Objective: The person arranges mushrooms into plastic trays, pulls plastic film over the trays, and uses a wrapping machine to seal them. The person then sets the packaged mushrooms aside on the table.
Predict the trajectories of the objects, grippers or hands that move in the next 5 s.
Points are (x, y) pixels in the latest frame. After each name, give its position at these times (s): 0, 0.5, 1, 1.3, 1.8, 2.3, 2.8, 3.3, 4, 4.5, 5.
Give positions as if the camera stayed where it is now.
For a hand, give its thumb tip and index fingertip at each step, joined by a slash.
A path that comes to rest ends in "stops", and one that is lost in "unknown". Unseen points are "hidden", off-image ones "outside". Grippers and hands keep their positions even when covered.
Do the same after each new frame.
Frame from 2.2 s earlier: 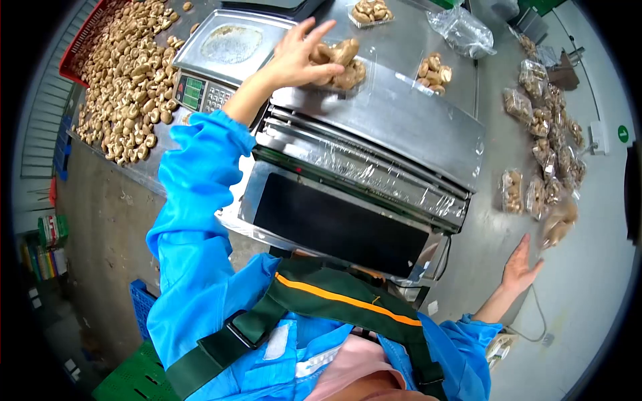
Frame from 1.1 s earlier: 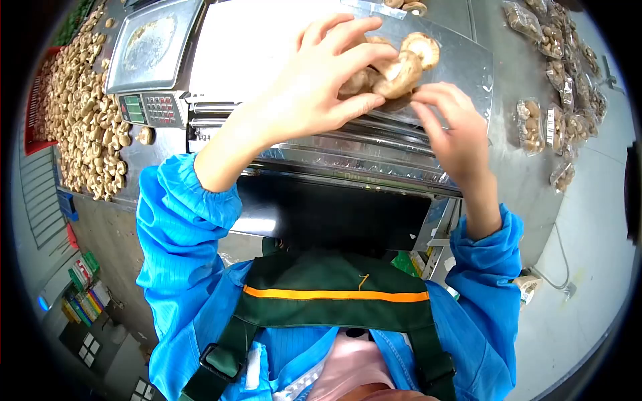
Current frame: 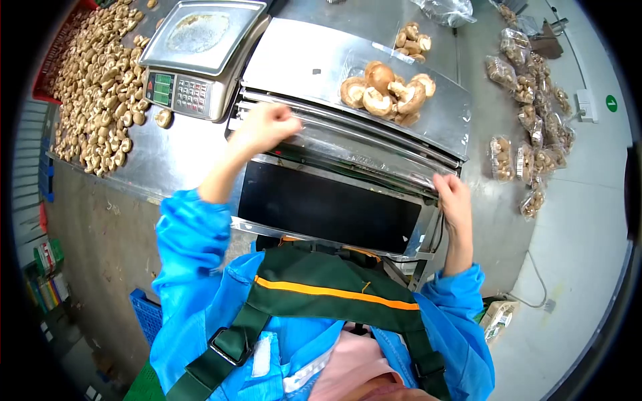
clear tray of mushrooms: (387, 94) (387, 94) (384, 96) (356, 210) (337, 233) (325, 270) (554, 170) hidden hidden hidden hidden
clear tray of mushrooms: hidden (290, 47) (290, 47) (290, 47) (290, 47) (290, 47) (306, 21) (391, 85) (381, 80) (382, 75) (386, 79)
single brown mushroom: hidden hidden hidden hidden hidden hidden hidden hidden (380, 60) (384, 78) (407, 78)
clear plastic wrapping film: (356, 153) (405, 50) (384, 95) (361, 180) (357, 146) stops
left hand: (297, 125)/(285, 132) outside (352, 41)/(358, 62) (311, 159)/(327, 160) (253, 184)/(263, 195) (300, 246)/(314, 241) (313, 32)/(288, 2) (381, 106)/(396, 54) (377, 100)/(388, 72) (371, 101)/(375, 39) (335, 107)/(325, 65)
right hand: (437, 178)/(438, 191) (510, 62)/(501, 55) (435, 87)/(414, 90) (411, 199)/(394, 188) (428, 241)/(418, 251) (346, 276)/(344, 266) (535, 198)/(526, 183) (393, 48)/(389, 46) (382, 59)/(378, 50) (388, 51)/(389, 50) (454, 111)/(456, 104)

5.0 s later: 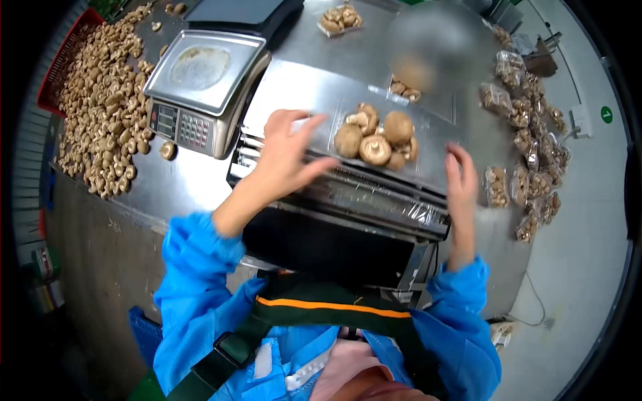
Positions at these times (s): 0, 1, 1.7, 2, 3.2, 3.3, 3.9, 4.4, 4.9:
clear tray of mushrooms: (376, 138) (376, 138) (349, 253) (340, 250) (519, 201) (544, 208) hidden hidden hidden
clear tray of mushrooms: hidden outside outside outside outside outside (330, 110) (379, 146) (379, 146)
clear plastic wrapping film: (361, 198) (381, 117) (351, 220) (352, 195) (352, 195) (352, 195) (352, 195) (352, 195) (338, 234)
left hand: (330, 162)/(321, 121) (355, 60)/(365, 70) (314, 213)/(328, 205) (285, 215)/(288, 223) (327, 180)/(332, 156) (291, 117)/(281, 80) (345, 138)/(359, 83) (314, 169)/(303, 130) (272, 224)/(262, 233)
right hand: (443, 159)/(446, 150) (429, 86)/(420, 86) (411, 232)/(393, 224) (396, 254)/(383, 256) (522, 246)/(510, 235) (529, 213)/(518, 198) (360, 104)/(364, 83) (441, 195)/(449, 192) (441, 260)/(442, 272)

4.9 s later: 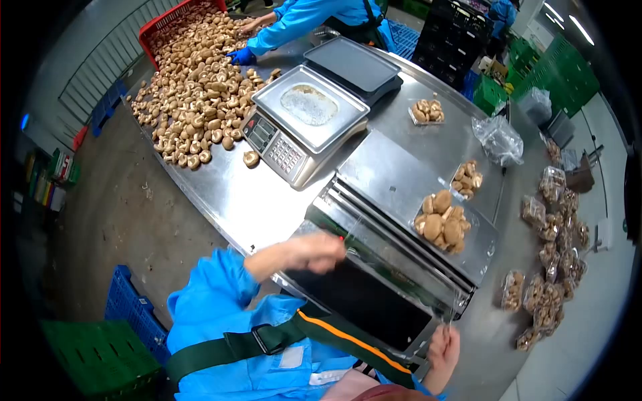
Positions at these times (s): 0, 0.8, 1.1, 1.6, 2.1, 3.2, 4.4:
clear tray of mushrooms: (441, 222) (443, 227) (427, 277) (370, 297) (329, 339) hidden hidden
clear tray of mushrooms: (465, 179) (465, 179) (465, 179) (465, 179) (465, 179) (465, 179) (443, 219)
clear plastic wrapping film: (386, 281) (435, 227) (423, 263) (398, 255) stops
left hand: (348, 251)/(336, 255) (448, 189)/(447, 201) (424, 236)/(416, 248) (340, 256)/(339, 265) (334, 311)/(342, 318) (453, 184)/(447, 177) (451, 211)/(455, 194)
right hand: (456, 326)/(453, 336) (480, 222)/(466, 226) (475, 278)/(455, 272) (416, 331)/(405, 338) (374, 342)/(367, 339) (485, 173)/(484, 170) (469, 236)/(478, 228)

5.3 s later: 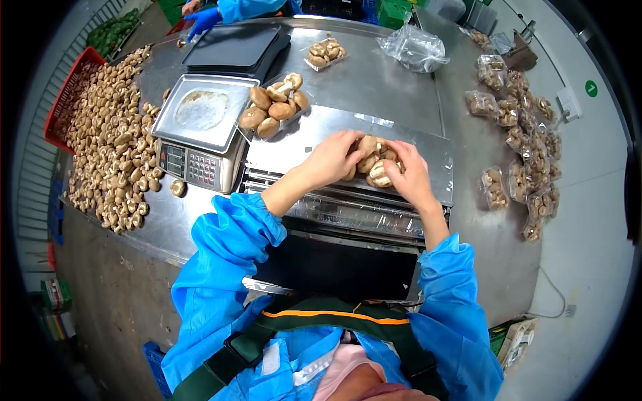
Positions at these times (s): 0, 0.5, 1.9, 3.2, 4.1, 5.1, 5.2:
clear tray of mushrooms: (373, 160) (372, 163) (368, 241) (354, 294) (503, 134) stops
clear tray of mushrooms: (274, 106) (274, 106) (274, 106) (274, 106) (383, 164) (379, 152) (379, 152)
clear plastic wrapping film: (346, 215) (351, 214) (361, 226) (345, 219) (345, 219) (379, 141) (377, 155)
left hand: (361, 154)/(361, 134) (301, 203)/(284, 202) (323, 212)/(334, 203) (323, 259)/(331, 244) (367, 190)/(374, 148) (350, 104)/(357, 106) (354, 120)/(359, 123)
right hand: (386, 166)/(390, 141) (409, 223)/(422, 227) (420, 225)/(402, 219) (393, 284)/(384, 267) (429, 165)/(433, 158) (415, 120)/(407, 119) (402, 132)/(393, 133)

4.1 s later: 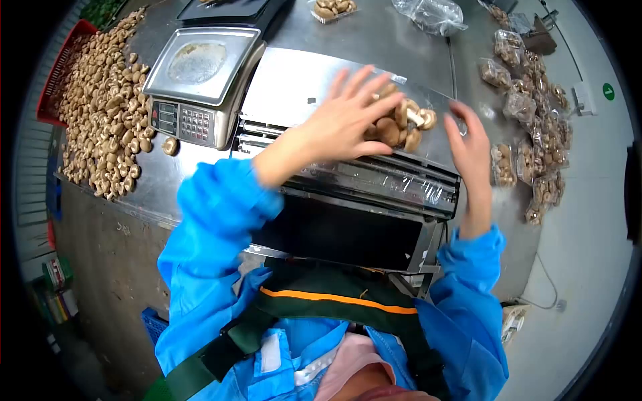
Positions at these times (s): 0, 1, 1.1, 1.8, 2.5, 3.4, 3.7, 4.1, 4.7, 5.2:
clear tray of mushrooms: (397, 120) (392, 107) (392, 107) (358, 233) (325, 277) hidden hidden hidden hidden hidden
clear tray of mushrooms: hidden outside outside outside hidden (318, 76) (371, 105) (367, 104) (383, 113) (383, 113)
clear plastic wrapping film: (371, 183) (391, 95) (388, 111) (350, 172) (350, 172) (350, 172) (350, 172) (350, 172) (350, 172) (363, 172)
left hand: (378, 147)/(389, 100) (362, 52)/(369, 56) (365, 70)/(371, 75) (294, 211)/(300, 212) (303, 264)/(311, 264) (291, 57)/(289, 44) (362, 101)/(358, 72) (343, 102)/(348, 72) (328, 135)/(329, 113) (294, 161)/(307, 151)
right hand: (449, 127)/(453, 120) (433, 78)/(424, 76) (417, 89)/(407, 89) (406, 228)/(390, 228) (358, 276)/(356, 274) (506, 154)/(504, 142) (392, 120)/(396, 87) (395, 108)/(395, 97) (432, 136)/(442, 115) (440, 187)/(430, 178)

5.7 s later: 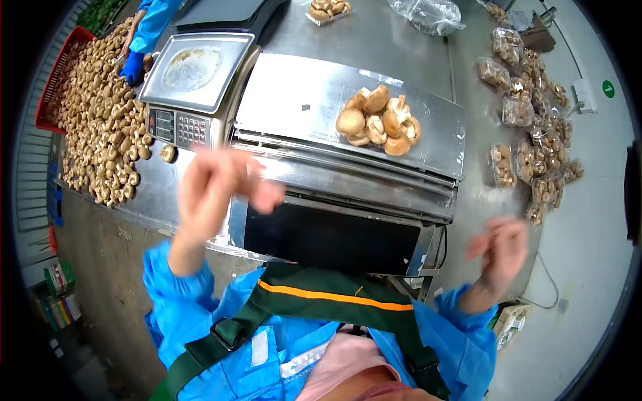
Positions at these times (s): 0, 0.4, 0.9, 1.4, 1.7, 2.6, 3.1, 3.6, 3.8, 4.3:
clear tray of mushrooms: (378, 119) (378, 119) (382, 148) (344, 232) (331, 274) (504, 201) hidden hidden hidden hidden
clear tray of mushrooms: (328, 9) (328, 9) (328, 9) (328, 9) (328, 9) (328, 9) (328, 9) (328, 9) (331, 7) (343, 19)
clear plastic wrapping film: (361, 195) (375, 119) (380, 147) (344, 181) stops
left hand: (228, 173)/(243, 168) (353, 74)/(356, 69) (353, 109)/(349, 127) (288, 210)/(293, 222) (233, 226)/(241, 238) (238, 310)/(281, 288) (219, 237)/(264, 235) (310, 12)/(309, 18) (315, 16)/(316, 23) (320, 20)/(319, 24)
right hand: (500, 233)/(496, 231) (417, 95)/(416, 91) (441, 128)/(414, 134) (402, 243)/(390, 241) (418, 270)/(411, 277) (535, 230)/(524, 212) (367, 33)/(364, 33) (373, 54)/(371, 56) (370, 56)/(370, 58) (376, 31)/(380, 26)

